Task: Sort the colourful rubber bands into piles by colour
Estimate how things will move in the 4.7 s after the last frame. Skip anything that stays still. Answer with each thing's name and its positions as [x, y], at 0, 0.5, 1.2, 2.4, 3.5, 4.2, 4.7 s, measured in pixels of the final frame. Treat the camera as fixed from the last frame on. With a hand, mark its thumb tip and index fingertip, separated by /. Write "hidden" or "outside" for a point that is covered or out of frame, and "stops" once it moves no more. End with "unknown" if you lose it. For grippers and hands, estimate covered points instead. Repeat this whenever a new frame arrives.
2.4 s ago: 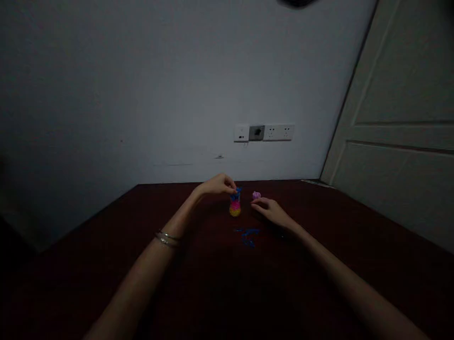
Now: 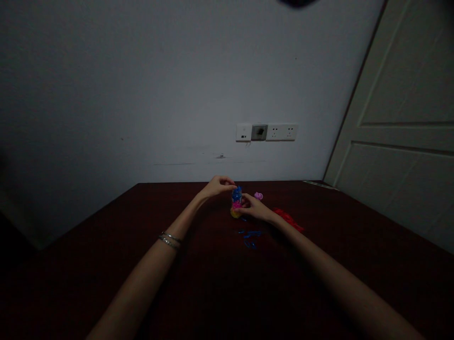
left hand: [236, 188]/[235, 187] [239, 203]/[237, 198] [240, 204]/[235, 204] [240, 205]/[238, 202] [240, 235]/[242, 235] [240, 234]/[243, 235] [249, 249]/[247, 239]
right hand: [236, 210]/[236, 200] [245, 199]/[242, 186] [233, 183]/[237, 194] [243, 173]/[242, 184] [260, 231]/[249, 231] [249, 221]/[247, 222] [260, 232]/[249, 228]

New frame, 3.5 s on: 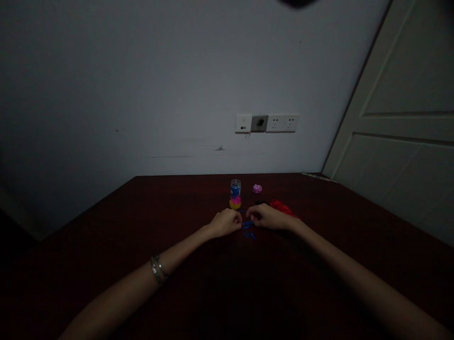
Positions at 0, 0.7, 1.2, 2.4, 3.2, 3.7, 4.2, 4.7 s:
bunch of blue rubber bands: [246, 225] [246, 225] [248, 225] [243, 216] [238, 175] [238, 179] stops
left hand: [239, 225]/[241, 225] [239, 224]/[241, 226] [247, 239]/[245, 229] [238, 216]/[240, 218] [238, 177]/[237, 178] stops
right hand: [259, 221]/[248, 222] [248, 212]/[246, 213] [259, 223]/[248, 219] [254, 227]/[250, 226] stops

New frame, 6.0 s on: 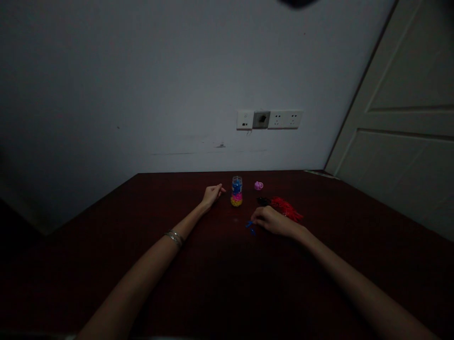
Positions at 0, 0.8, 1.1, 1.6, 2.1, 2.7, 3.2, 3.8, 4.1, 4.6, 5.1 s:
bunch of blue rubber bands: [250, 224] [251, 215] [251, 203] [240, 168] [237, 173] [237, 179] hidden hidden hidden hidden hidden
bunch of blue rubber bands: [253, 232] [253, 232] [253, 232] [253, 232] [253, 232] [253, 232] [253, 232] [251, 227] [252, 227] [250, 228] [234, 173]
left hand: [222, 184]/[225, 192] [219, 183]/[223, 191] [219, 184]/[223, 192] [219, 183]/[223, 192] [219, 183]/[223, 192] [219, 183]/[223, 192] [222, 190]/[220, 199] [257, 237]/[249, 225] [251, 231]/[249, 226] [246, 229]/[248, 229] [232, 175]/[234, 175]
right hand: [255, 221]/[251, 224] [255, 216]/[248, 215] [253, 205]/[248, 203] [240, 171]/[239, 168] [238, 175]/[236, 172] [239, 175]/[237, 174] [254, 192]/[252, 191] [258, 207]/[254, 206] stops

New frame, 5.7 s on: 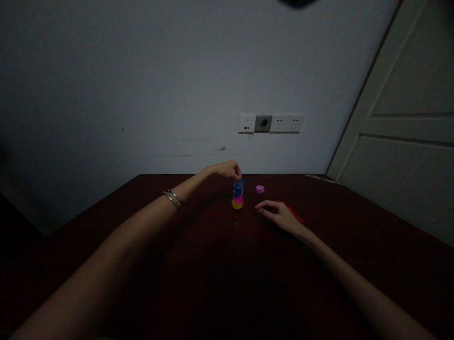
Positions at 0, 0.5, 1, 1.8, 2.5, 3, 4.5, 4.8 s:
bunch of black rubber bands: hidden hidden hidden [262, 203] [261, 205] [261, 206] [243, 184] [243, 184]
left hand: [237, 180]/[239, 181] [236, 180]/[238, 182] [238, 171]/[237, 173] [237, 194]/[240, 191] [241, 197]/[242, 195] [242, 196]/[241, 196] [246, 199]/[244, 199] [246, 199]/[244, 199]
right hand: [260, 210]/[255, 210] [259, 211]/[255, 211] [265, 202]/[260, 202] [268, 198]/[259, 201] [262, 207]/[259, 205] [262, 204]/[261, 206] [245, 183]/[244, 186] [246, 181]/[243, 188]

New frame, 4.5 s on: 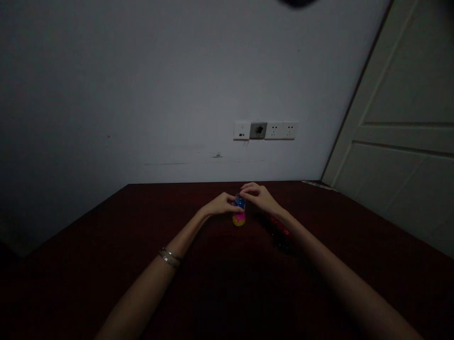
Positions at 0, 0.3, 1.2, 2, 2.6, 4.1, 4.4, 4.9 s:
bunch of black rubber bands: hidden hidden hidden hidden hidden [268, 206] [245, 187] [242, 195]
left hand: [243, 212]/[240, 211] [242, 212]/[240, 211] [241, 212]/[240, 210] [220, 167]/[219, 175] [269, 230]/[271, 228] [265, 205]/[262, 203] [239, 187]/[242, 187] [237, 194]/[240, 195]
right hand: [241, 194]/[240, 197] [242, 193]/[240, 199] [256, 184]/[253, 192] [270, 211]/[261, 211] [274, 202]/[269, 202] [288, 203]/[284, 203] stops

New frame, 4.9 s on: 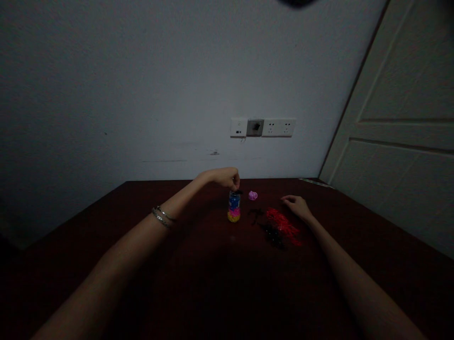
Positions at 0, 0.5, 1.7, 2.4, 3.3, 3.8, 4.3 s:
bunch of black rubber bands: [255, 213] [255, 213] [255, 213] [255, 213] [252, 214] [252, 213] [251, 198]
left hand: [233, 190]/[236, 192] [230, 192]/[235, 194] [232, 188]/[236, 190] [215, 194]/[218, 192] [229, 201]/[234, 190] [237, 205]/[240, 199] [237, 204]/[238, 201]
right hand: [284, 201]/[281, 200] [284, 201]/[281, 200] [284, 201]/[281, 201] [263, 204]/[257, 205] [256, 218]/[252, 214] [258, 215]/[254, 216] [255, 199]/[253, 199]

